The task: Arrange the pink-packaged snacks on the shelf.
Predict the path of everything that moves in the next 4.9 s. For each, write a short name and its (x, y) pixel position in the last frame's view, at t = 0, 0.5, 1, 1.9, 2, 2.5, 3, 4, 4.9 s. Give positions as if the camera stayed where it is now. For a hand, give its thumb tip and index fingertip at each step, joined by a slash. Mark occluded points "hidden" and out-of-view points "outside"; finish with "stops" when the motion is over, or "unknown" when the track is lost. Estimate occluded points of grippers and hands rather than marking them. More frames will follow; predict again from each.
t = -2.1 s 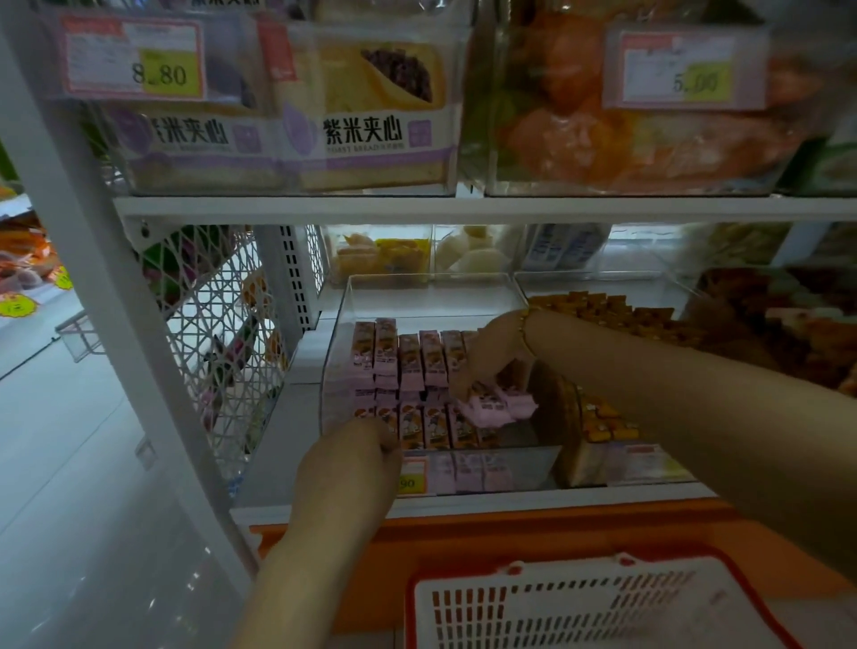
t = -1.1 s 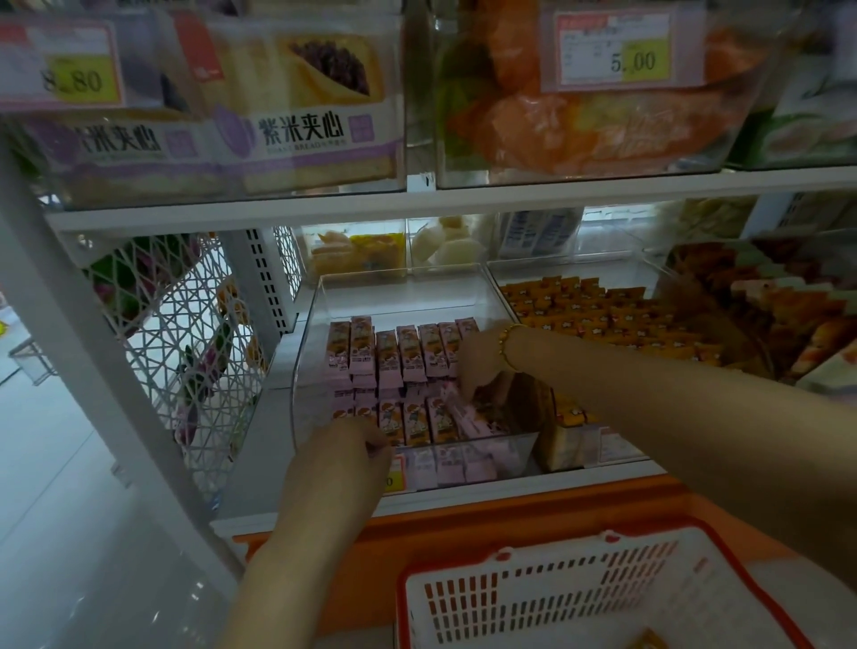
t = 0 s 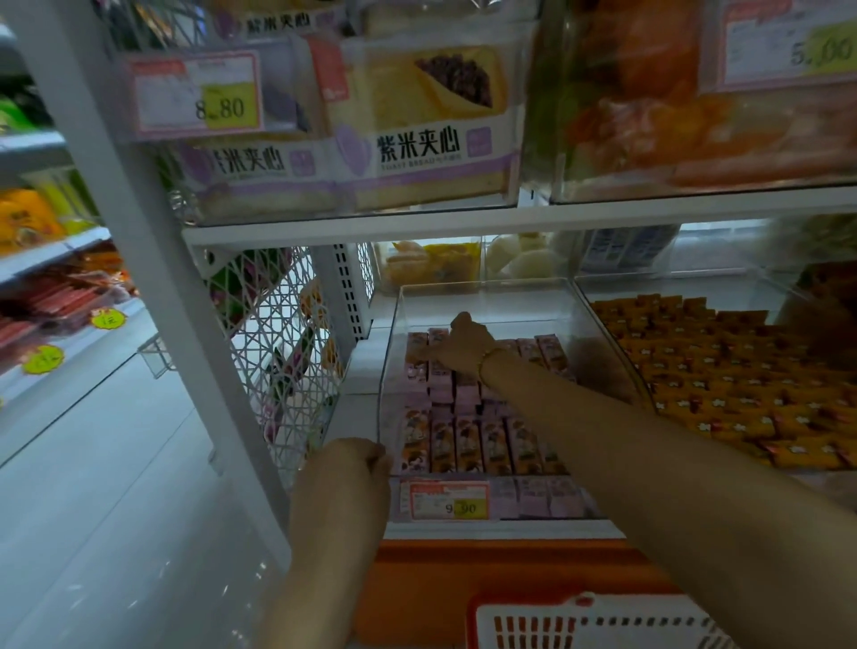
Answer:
pink snack packet: (439, 355) (440, 368) (472, 428) (471, 435) stops
pink snack packet: hidden hidden (444, 368) (444, 368) (444, 369) (434, 365) (483, 427) (651, 584) (653, 518)
left hand: (383, 442)/(392, 450) (384, 439)/(391, 438) (380, 440)/(389, 447) (381, 437)/(386, 453) (380, 437)/(388, 448) (387, 439)/(391, 458) (497, 444)/(500, 457) (569, 644)/(547, 643) (609, 519)/(648, 530)
right hand: (408, 355)/(454, 326) (410, 358)/(428, 343) (456, 427)/(480, 416) (437, 361)/(459, 370) (429, 362)/(447, 374) (427, 355)/(449, 355) (479, 419)/(459, 412) (708, 489)/(660, 508) (658, 456)/(664, 452)

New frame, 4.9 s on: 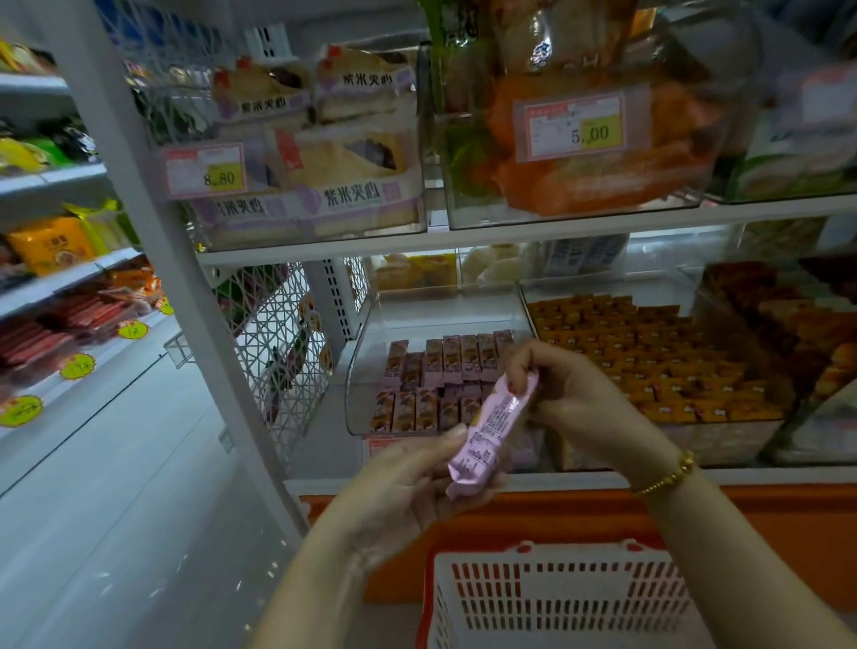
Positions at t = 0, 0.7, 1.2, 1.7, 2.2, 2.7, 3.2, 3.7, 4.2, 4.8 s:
pink snack packet: (491, 432) (460, 376) (445, 409) stops
pink snack packet: (396, 360) (396, 360) (396, 360) (392, 359) (387, 359) (443, 415) (537, 430) (563, 429) (525, 420) (485, 348)
left hand: (464, 433)/(498, 445) (421, 427)/(420, 418) (402, 427)/(395, 401) (382, 416)/(386, 397) (377, 412)/(378, 395) (443, 422)/(446, 409) (525, 488)/(512, 476) (506, 460)/(516, 477) (507, 426)/(529, 439) (460, 423)/(437, 386)
right hand: (522, 403)/(511, 395) (459, 345)/(468, 349) (447, 408)/(456, 404) unknown

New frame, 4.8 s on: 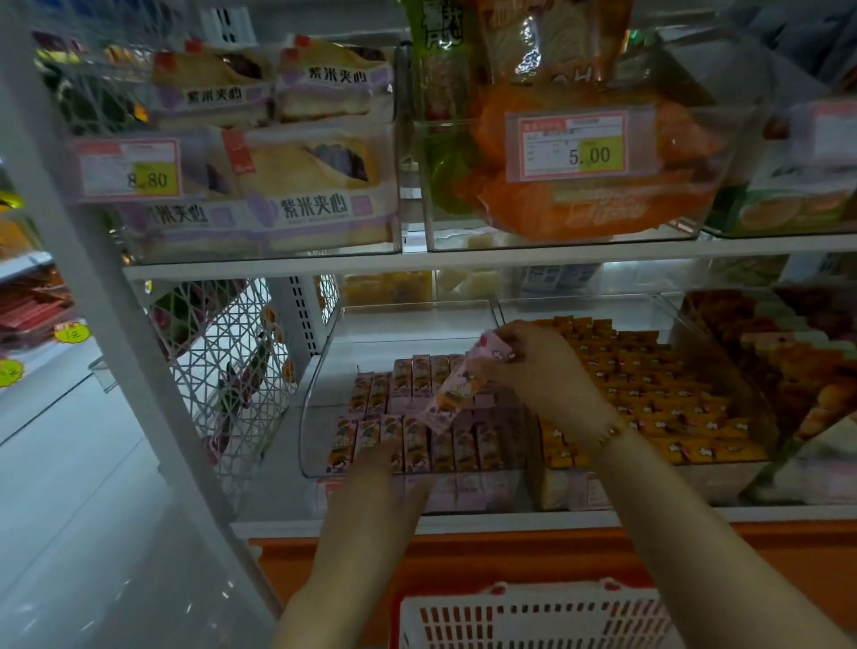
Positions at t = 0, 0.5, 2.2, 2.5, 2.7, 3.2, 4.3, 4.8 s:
pink snack packet: (463, 383) (448, 417) (438, 440) stops
pink snack packet: (400, 381) (400, 381) hidden hidden (356, 365) (444, 447) (544, 470) (496, 487)
left hand: (433, 467)/(409, 422) (385, 462)/(385, 439) unknown
right hand: (467, 364)/(479, 347) (442, 386)/(463, 375) unknown

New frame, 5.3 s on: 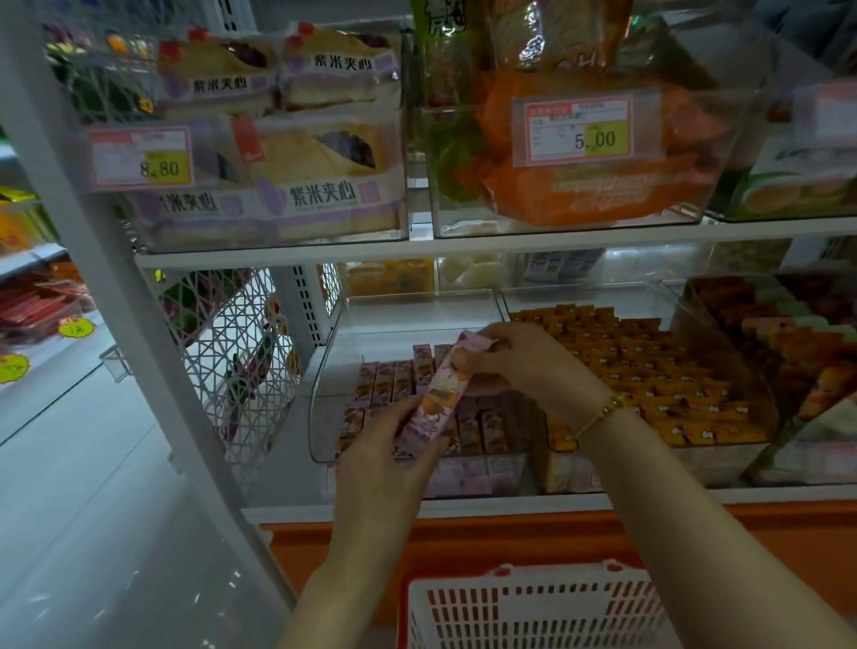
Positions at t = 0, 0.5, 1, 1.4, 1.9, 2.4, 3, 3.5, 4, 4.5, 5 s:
pink snack packet: (445, 392) (465, 411) (466, 427) stops
pink snack packet: (424, 365) (424, 365) (424, 365) (421, 366) (397, 366) (379, 344) (501, 449) (526, 448) (519, 431) (510, 437) (514, 446)
left hand: (447, 433)/(428, 385) (407, 444)/(415, 428) (403, 446)/(415, 431) (387, 441)/(393, 423) (383, 438)/(385, 416) (390, 408)/(389, 392) (499, 465)/(498, 449) (506, 517)/(493, 524) (472, 480)/(497, 503) (459, 473)/(484, 475) (483, 449)/(524, 473)
right hand: (453, 356)/(459, 356) (463, 379)/(473, 365) (469, 406)/(467, 396) (409, 362)/(436, 364) (400, 361)/(427, 374) (387, 384)/(418, 367) (509, 395)/(497, 401) (551, 373)/(558, 407) (568, 329)/(535, 381) (544, 401)/(537, 406) (540, 426)/(535, 406)

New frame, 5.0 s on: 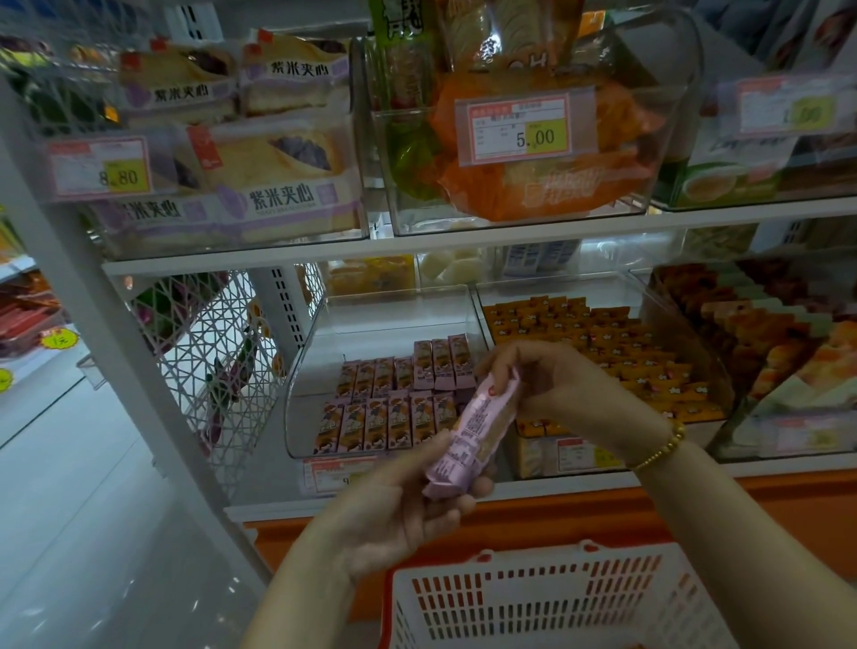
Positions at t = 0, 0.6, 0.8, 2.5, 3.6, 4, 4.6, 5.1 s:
pink snack packet: (475, 432) (457, 363) (472, 383) (470, 415) stops
pink snack packet: (423, 363) (423, 363) (423, 363) (417, 363) (492, 439) (498, 433) (456, 419) (404, 409)
left hand: (444, 436)/(487, 457) (414, 436)/(409, 410) (403, 438)/(409, 419) (372, 435)/(382, 421) (438, 473)/(454, 494) (442, 475)/(467, 492) (429, 441)/(485, 469) (409, 446)/(387, 417)
right hand: (503, 413)/(495, 393) (451, 339)/(459, 331) (456, 365)/(475, 349) (411, 361)/(407, 344) (540, 384)/(525, 400) (521, 390)/(505, 409) (487, 402)/(467, 374) (420, 376)/(418, 384)

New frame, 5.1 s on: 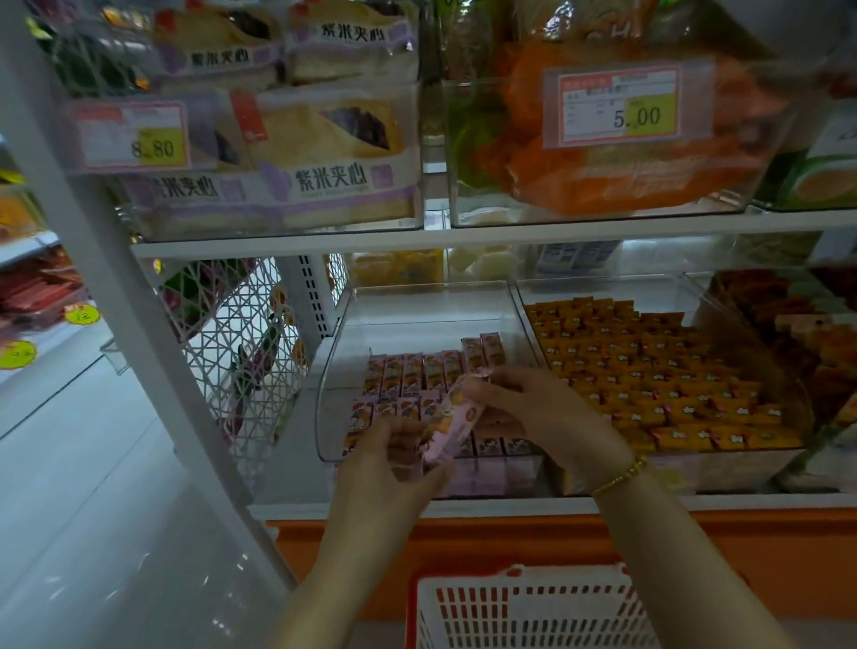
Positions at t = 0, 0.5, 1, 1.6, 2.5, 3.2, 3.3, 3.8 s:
pink snack packet: (453, 422) (383, 370) (353, 417) stops
pink snack packet: (474, 355) (474, 355) (474, 355) (467, 361) (432, 365) (394, 397) (430, 437) (502, 458)
left hand: (453, 460)/(431, 427) (342, 423)/(307, 389) (324, 406)/(306, 369) (386, 436)/(398, 422) (386, 450)/(388, 420) (415, 434)/(425, 416) (432, 446)/(444, 433) (475, 516)/(468, 517)
right hand: (467, 382)/(460, 390) (397, 347)/(398, 347) (349, 395)/(351, 397) (459, 348)/(476, 343) (425, 358)/(455, 367) (417, 447)/(427, 420) (449, 415)/(454, 391) (541, 378)/(556, 411)

